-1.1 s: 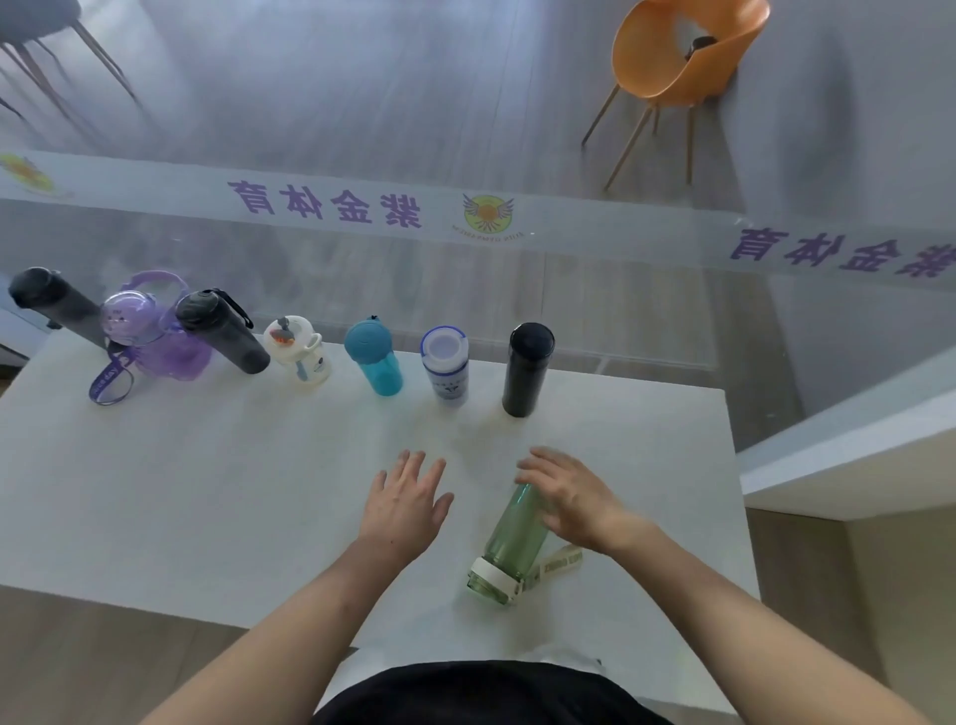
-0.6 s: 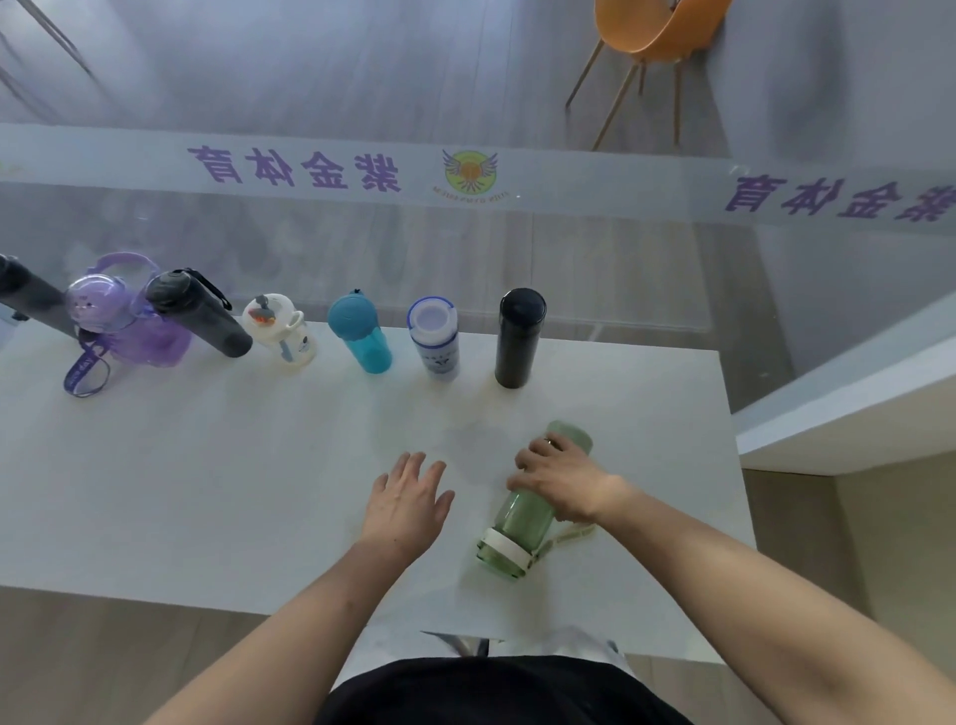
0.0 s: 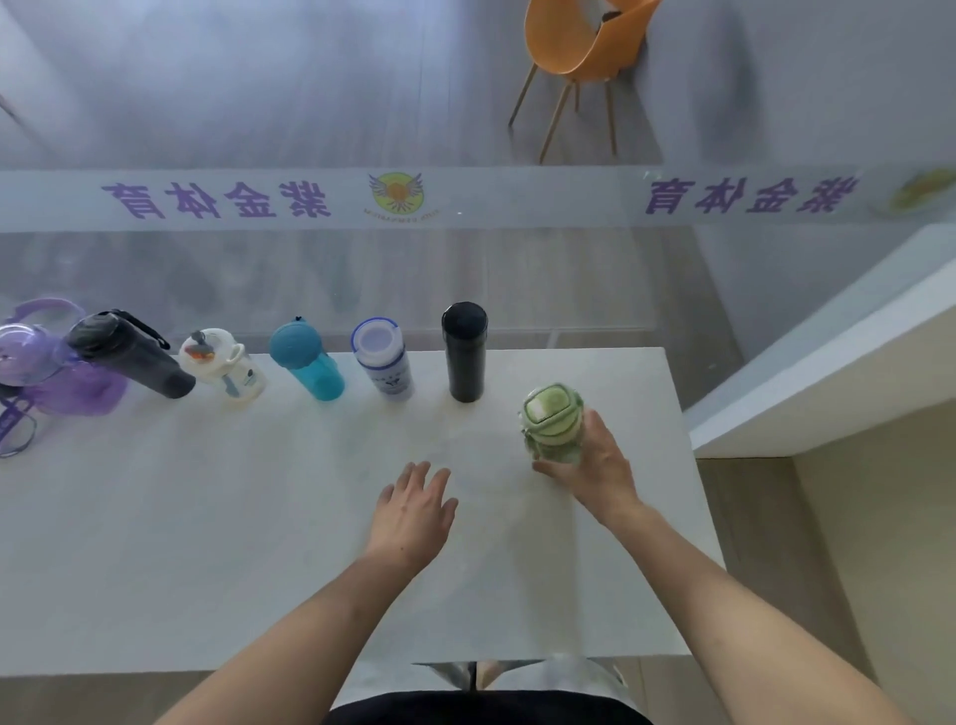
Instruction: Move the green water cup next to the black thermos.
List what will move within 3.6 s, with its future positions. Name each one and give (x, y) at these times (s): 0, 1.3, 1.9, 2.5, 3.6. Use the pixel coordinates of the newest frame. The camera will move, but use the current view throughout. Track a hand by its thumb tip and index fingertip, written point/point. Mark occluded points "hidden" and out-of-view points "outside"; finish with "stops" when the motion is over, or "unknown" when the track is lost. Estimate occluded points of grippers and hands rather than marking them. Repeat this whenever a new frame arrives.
green water bottle with strap: (554, 426) (575, 439) (575, 437) (558, 370) (556, 349)
left hand: (450, 496)/(443, 468) (462, 538)/(465, 483) (464, 521)/(469, 468) (462, 525)/(469, 459) (458, 527)/(468, 460)
right hand: (532, 465)/(568, 421) (539, 476)/(589, 445) (546, 479)/(579, 445) (536, 414)/(566, 382) (533, 393)/(565, 365)

